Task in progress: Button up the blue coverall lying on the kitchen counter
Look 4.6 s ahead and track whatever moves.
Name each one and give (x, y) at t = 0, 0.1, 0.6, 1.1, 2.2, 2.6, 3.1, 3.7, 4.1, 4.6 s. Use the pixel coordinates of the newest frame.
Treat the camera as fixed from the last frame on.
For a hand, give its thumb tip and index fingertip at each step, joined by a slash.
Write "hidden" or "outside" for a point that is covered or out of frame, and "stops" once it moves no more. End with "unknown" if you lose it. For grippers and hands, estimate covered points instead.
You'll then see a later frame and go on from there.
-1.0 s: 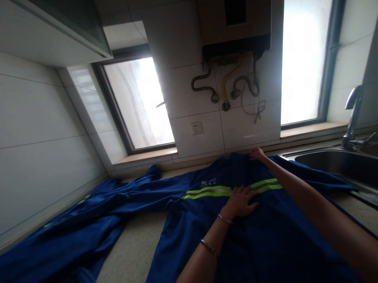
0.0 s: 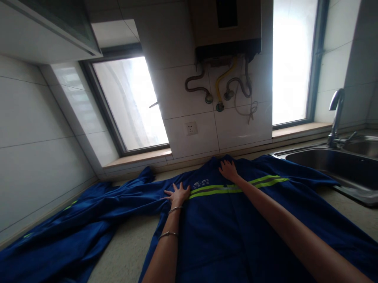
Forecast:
blue coverall jacket with neon stripes: (234, 218) (234, 217) (233, 218) (234, 219) (238, 224) (239, 224) (240, 225) stops
left hand: (189, 185)/(182, 183) (190, 185)/(182, 182) (203, 187)/(202, 181) (198, 185)/(199, 180) (223, 190)/(226, 186) (236, 186)/(232, 186) (231, 190)/(233, 190) (230, 192)/(232, 192) (227, 188)/(227, 188) (225, 186)/(226, 188)
right hand: (218, 168)/(220, 162) (214, 170)/(214, 165) (216, 170)/(216, 165) (226, 189)/(226, 180) (235, 181)/(233, 179) (233, 180)/(231, 173) (235, 188)/(228, 182) (236, 188)/(232, 186) (238, 187)/(234, 183) (235, 184)/(234, 183)

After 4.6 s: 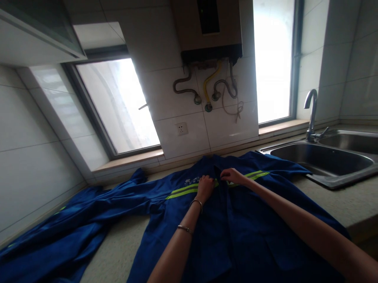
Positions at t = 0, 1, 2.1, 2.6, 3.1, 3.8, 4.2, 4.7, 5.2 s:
left hand: (213, 182)/(214, 184) (217, 179)/(220, 177) (220, 182)/(215, 177) (217, 182)/(214, 179) (218, 183)/(220, 182) stops

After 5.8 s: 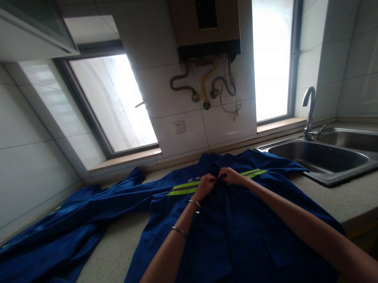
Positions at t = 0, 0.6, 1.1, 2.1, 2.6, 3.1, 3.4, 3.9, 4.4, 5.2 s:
left hand: (215, 181)/(219, 180) (214, 180)/(217, 180) (218, 182)/(218, 180) (212, 181)/(209, 174) (185, 182)/(184, 178) unknown
right hand: (222, 180)/(218, 180) (221, 180)/(217, 180) (219, 179)/(217, 179) (216, 179)/(217, 172) (233, 167)/(233, 161) (244, 166)/(243, 163) (233, 168)/(229, 165) (222, 199)/(217, 192) (228, 196)/(224, 197) (246, 224)/(256, 228)

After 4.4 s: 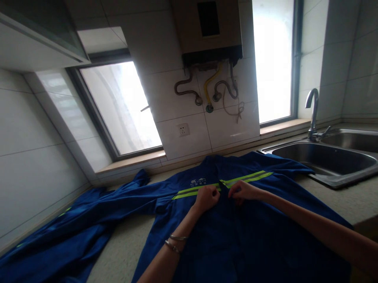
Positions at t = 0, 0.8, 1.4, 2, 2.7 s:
left hand: (218, 191)/(217, 196) (228, 205)/(223, 206) (226, 200)/(231, 198) (228, 205)/(230, 208) (227, 197)/(230, 200)
right hand: (233, 197)/(229, 198) (252, 225)/(262, 229) (240, 202)/(231, 201) (241, 197)/(232, 195) (231, 194)/(229, 195)

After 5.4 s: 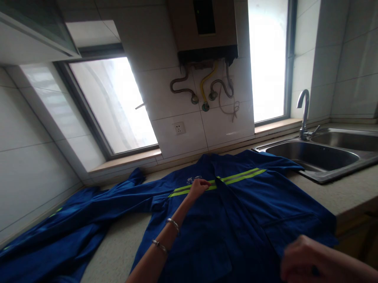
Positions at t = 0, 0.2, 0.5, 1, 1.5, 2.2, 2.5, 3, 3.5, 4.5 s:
left hand: (208, 188)/(212, 186) (214, 196)/(217, 199) (211, 197)/(218, 198) (226, 201)/(228, 201) (224, 200)/(228, 202) (223, 198)/(227, 201) (226, 199)/(224, 203) (223, 198)/(229, 197) (225, 197)/(224, 195) (227, 200)/(221, 189)
right hand: (278, 260)/(272, 264) (224, 195)/(217, 199) (228, 192)/(220, 200) (231, 191)/(225, 195) (230, 197)/(228, 196) (228, 197)/(225, 193) (227, 197)/(229, 190) (230, 196)/(223, 189) (225, 197)/(221, 188) (225, 194)/(221, 189)

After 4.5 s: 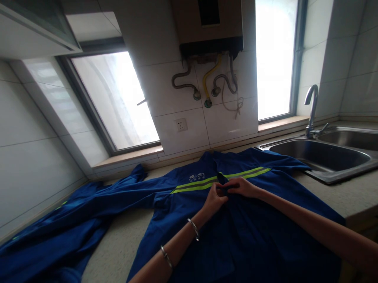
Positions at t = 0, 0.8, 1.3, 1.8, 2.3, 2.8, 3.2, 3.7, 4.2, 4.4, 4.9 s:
blue coverall jacket with neon stripes: (230, 211) (230, 211) (231, 211) (231, 212) (231, 212) (231, 212) (228, 211) (227, 206) (224, 200) stops
left hand: (229, 199)/(223, 187) (228, 198)/(225, 188) (226, 197)/(223, 188) (227, 195)/(228, 192) (226, 193)/(226, 194) (227, 195)/(225, 194) (216, 190)/(216, 180) (218, 189)/(215, 178) unknown
right hand: (227, 192)/(223, 187) (229, 192)/(224, 187) (231, 198)/(222, 184) (231, 194)/(223, 181) (232, 192)/(224, 180) (230, 193)/(223, 181) (232, 190)/(226, 184) (228, 188)/(223, 181) (224, 180)/(221, 175) (227, 182)/(227, 181) (226, 223)/(233, 212)

